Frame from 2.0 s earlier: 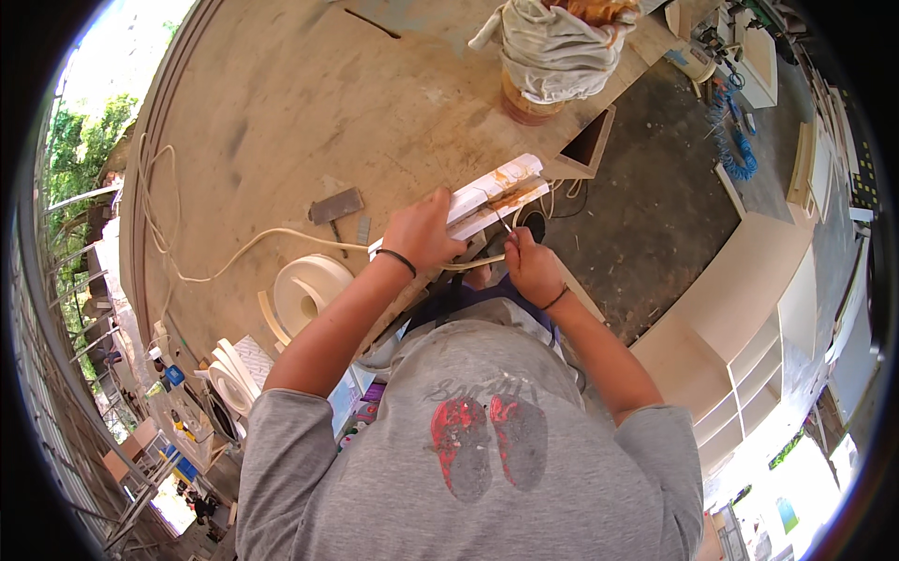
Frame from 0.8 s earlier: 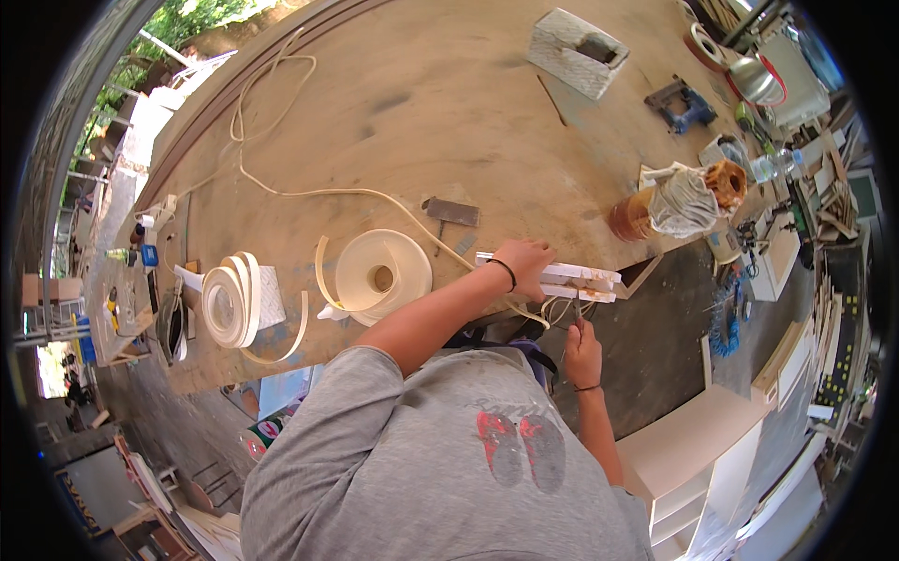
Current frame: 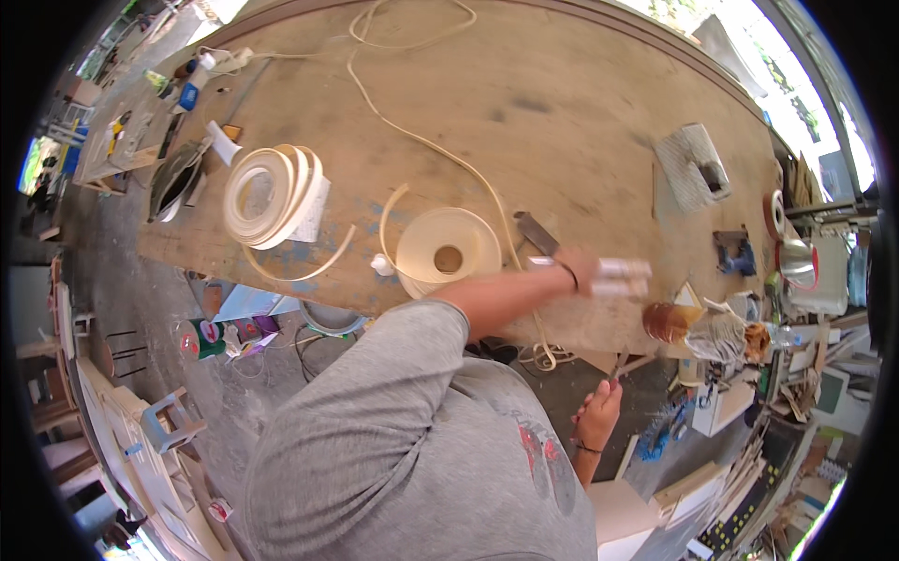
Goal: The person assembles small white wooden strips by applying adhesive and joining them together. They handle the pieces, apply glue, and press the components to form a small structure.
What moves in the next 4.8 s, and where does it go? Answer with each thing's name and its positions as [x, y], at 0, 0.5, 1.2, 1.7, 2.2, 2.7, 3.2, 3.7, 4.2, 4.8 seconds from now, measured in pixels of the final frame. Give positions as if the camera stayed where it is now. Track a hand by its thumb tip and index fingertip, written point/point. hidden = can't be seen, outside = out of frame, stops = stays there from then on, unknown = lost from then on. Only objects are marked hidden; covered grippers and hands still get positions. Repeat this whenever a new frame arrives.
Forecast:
white wooden channel assembly: [593, 278] [579, 263] [588, 245] stops
red-handled cutting tool: [615, 376] [632, 330] [647, 291] [644, 299] stops
thin rectangular plate, dark on one side: [537, 234] [537, 234] [537, 234] [537, 234] [560, 247] [577, 293] [590, 305] [609, 317] [614, 338] [617, 353]
left hand: [584, 305]/[589, 279] [562, 260]/[588, 253] [511, 197]/[514, 175] [527, 230]/[523, 216] [560, 243]/[556, 243] [579, 291]/[576, 291] [592, 305]/[586, 303] [614, 319]/[607, 317] [620, 341]/[615, 337] [621, 357]/[616, 354]
right hand: [603, 382]/[597, 385] [620, 329]/[620, 330] [634, 297]/[649, 286] [540, 253]/[545, 240] [572, 264]/[564, 263] [579, 306]/[577, 307] [602, 330]/[603, 336] [609, 334]/[606, 335] [612, 354]/[606, 353] [616, 365]/[611, 365]

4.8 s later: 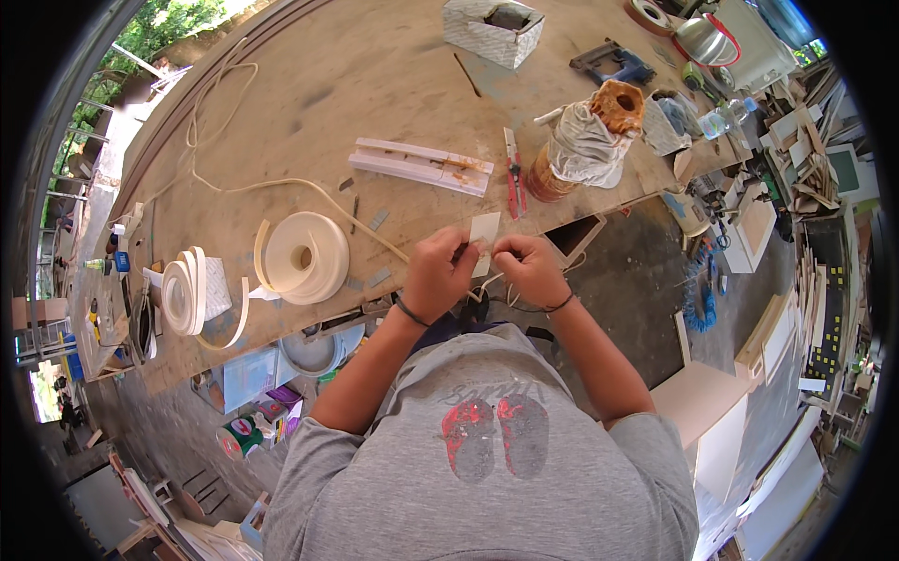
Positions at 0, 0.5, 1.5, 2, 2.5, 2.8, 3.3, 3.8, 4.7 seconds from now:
white wooden channel assembly: [421, 165] [421, 165] [421, 165] [422, 165] [425, 164] [434, 187] [443, 193] [461, 183] [460, 201]
thin rectangular plate, dark on one side: [483, 243] [488, 237] [494, 267] [515, 259] [522, 261] [515, 237] [486, 196] [482, 199] [463, 227]
left hand: [477, 245]/[471, 244] [487, 245]/[477, 245] [493, 253]/[487, 252] [469, 178]/[445, 193] [453, 183]/[446, 193] [437, 208]/[439, 202] [450, 246]/[433, 208] [461, 256]/[438, 200] [466, 256]/[448, 212]
right hand: [498, 256]/[495, 259] [495, 252]/[505, 253] [514, 251]/[508, 237] [536, 269]/[536, 261] [541, 273]/[541, 265] [535, 256]/[532, 247] [512, 215]/[508, 203] [515, 216]/[507, 201] [506, 240]/[492, 227]

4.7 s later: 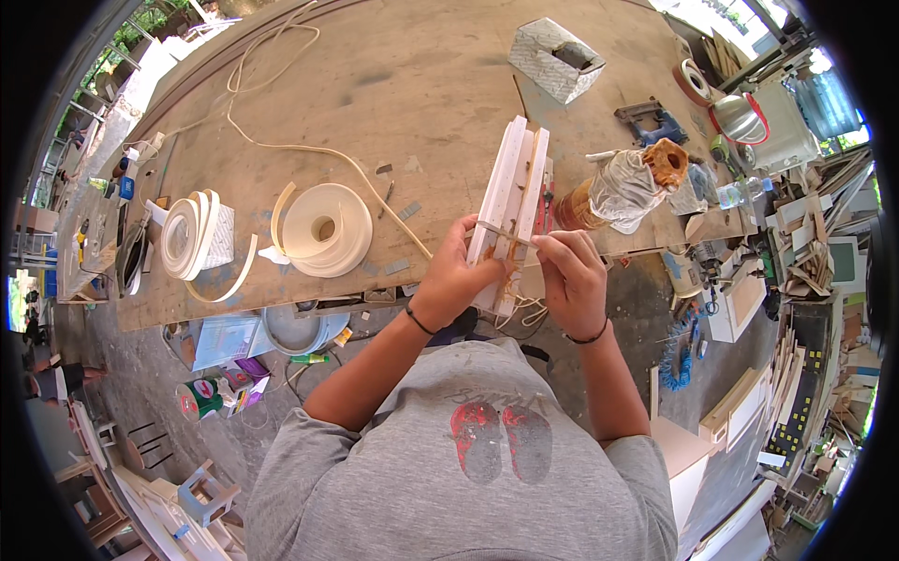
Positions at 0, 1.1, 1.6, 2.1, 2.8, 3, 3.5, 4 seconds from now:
white wooden channel assembly: [508, 210] [506, 235] [510, 177] [508, 154] [511, 150] [506, 135] [502, 131] [496, 134]
thin rectangular plate, dark on one side: [507, 234] [511, 241] [521, 245] [527, 271] [527, 276] [521, 246] [521, 250] [525, 252]
left hand: [505, 262]/[491, 218] [482, 219]/[519, 239] [526, 261]/[492, 201] [542, 310]/[492, 201] [536, 312]/[490, 211] [531, 272]/[487, 193] [548, 272]/[489, 190] [553, 281]/[489, 198]
right hand: [545, 255]/[538, 239] [543, 252]/[531, 240] [550, 260]/[565, 207] [540, 292]/[538, 228] [538, 296]/[533, 233] [549, 267]/[530, 217] [548, 261]/[528, 212] [563, 260]/[530, 217]

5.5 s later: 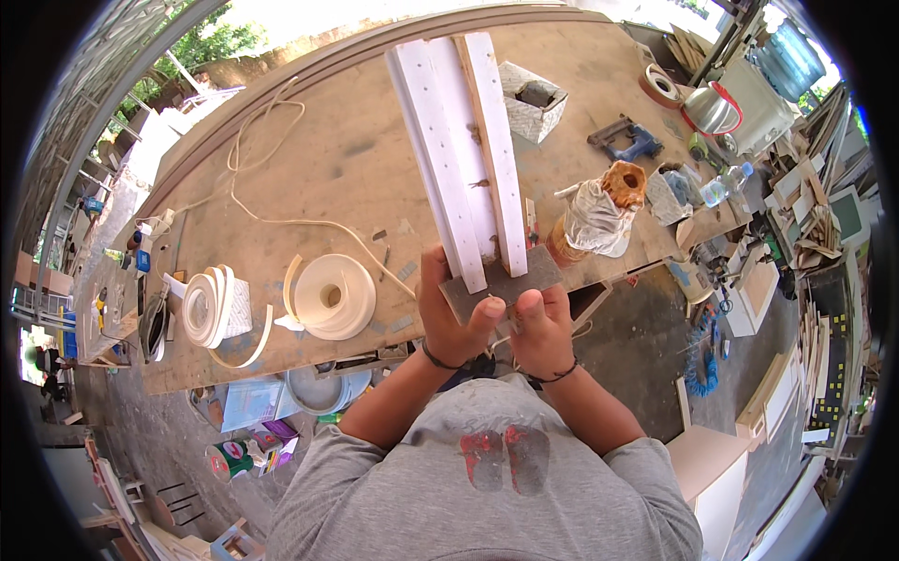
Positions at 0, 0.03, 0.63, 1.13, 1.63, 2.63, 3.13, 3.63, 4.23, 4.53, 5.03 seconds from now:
white wooden channel assembly: [465, 182] [462, 182] [499, 186] [534, 219] [513, 210] [464, 170] [516, 191] [528, 196] [556, 202] [532, 182] [496, 171]
thin rectangular plate, dark on one side: [501, 286] [501, 286] [502, 287] [506, 327] [504, 316] [512, 278] [513, 286] [516, 302] [526, 318] [521, 300] [507, 293]
left hand: [496, 300]/[465, 242] [496, 300]/[465, 241] [504, 310]/[485, 237] [527, 347]/[494, 275] [526, 333]/[492, 263] [522, 310]/[472, 241] [496, 307]/[490, 240] [494, 343]/[474, 246] [486, 359]/[486, 261] [484, 333]/[480, 246] [519, 328]/[465, 233]
right hand: [528, 291]/[503, 249] [529, 289]/[502, 249] [524, 317]/[572, 218] [486, 367]/[540, 230] [486, 350]/[543, 218] [551, 282]/[518, 244] [512, 312]/[522, 245] [499, 334]/[514, 258] [490, 351]/[531, 265] [489, 333]/[532, 250] [520, 324]/[535, 239]

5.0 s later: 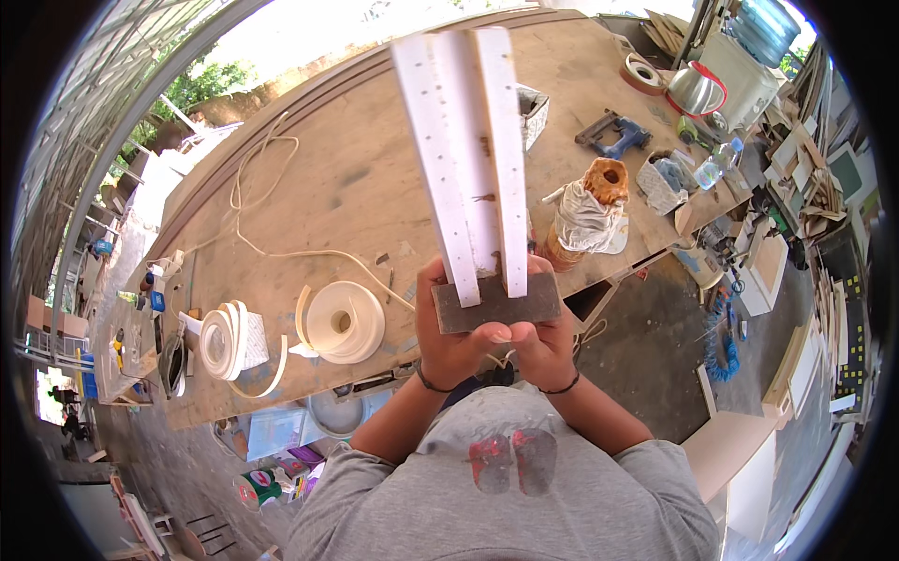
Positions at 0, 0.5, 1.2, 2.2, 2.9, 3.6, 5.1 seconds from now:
white wooden channel assembly: [472, 189] [495, 189] [464, 234] [424, 272] [464, 310] [442, 276] [414, 279]
thin rectangular plate, dark on one side: [496, 304] [514, 312] [472, 224] [425, 260] [471, 300] [440, 361] [444, 342]
left hand: [507, 337]/[452, 252] [530, 352]/[470, 259] [432, 225]/[470, 221] [396, 261]/[431, 263] [441, 288]/[481, 311] [442, 383]/[443, 327] [450, 374]/[452, 348]
right hand: [510, 333]/[521, 249] [535, 337]/[520, 268] [502, 247]/[491, 243] [628, 334]/[630, 317] [500, 332]/[490, 335] [475, 339]/[459, 363] [427, 358]/[418, 387]

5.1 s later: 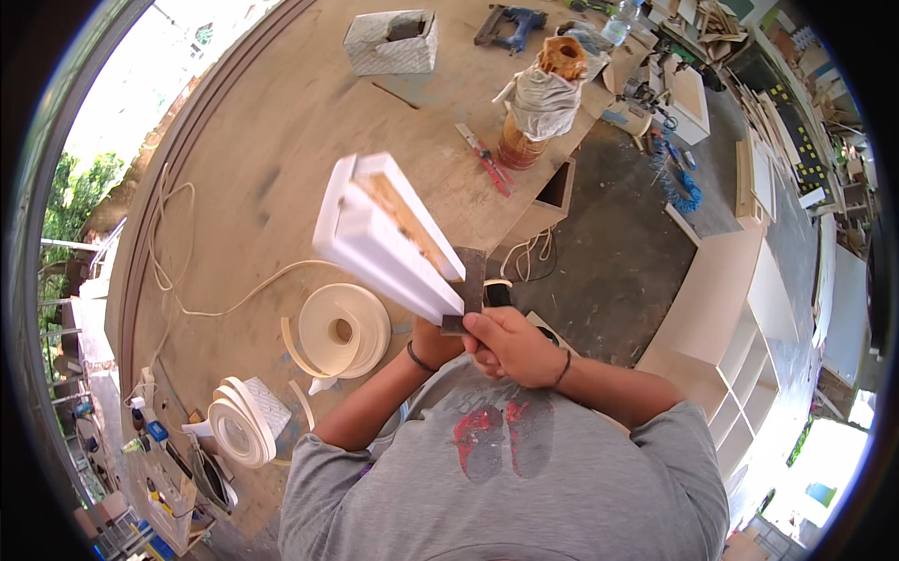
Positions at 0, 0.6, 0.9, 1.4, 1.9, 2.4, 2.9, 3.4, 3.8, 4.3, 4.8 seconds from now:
white wooden channel assembly: [393, 245] [398, 221] [462, 252] [463, 278] [452, 266] [378, 295] [412, 313] [463, 240] [412, 258] [372, 263] [311, 289]
thin rectangular plate, dark on one side: [465, 290] [468, 290] [459, 299] [467, 324] [473, 330] [476, 325] [493, 343] [492, 338] [464, 334] hidden hidden
left hand: [484, 319]/[470, 293] [481, 323]/[474, 306] [459, 340]/[483, 307] [472, 358]/[486, 338] [477, 361]/[488, 334] [492, 347]/[484, 307] [503, 366]/[511, 333] [497, 336]/[457, 282] [471, 330]/[410, 303] [439, 336]/[373, 319] [413, 336]/[354, 326]
right hand: [466, 316]/[474, 350] [485, 303]/[491, 315] [494, 310]/[507, 294] [514, 330]/[520, 325] [518, 324]/[521, 318] [501, 315]/[499, 345] [494, 311]/[498, 337] [500, 249]/[460, 248] [425, 271]/[407, 275] [393, 275]/[368, 282] [387, 267]/[364, 290]

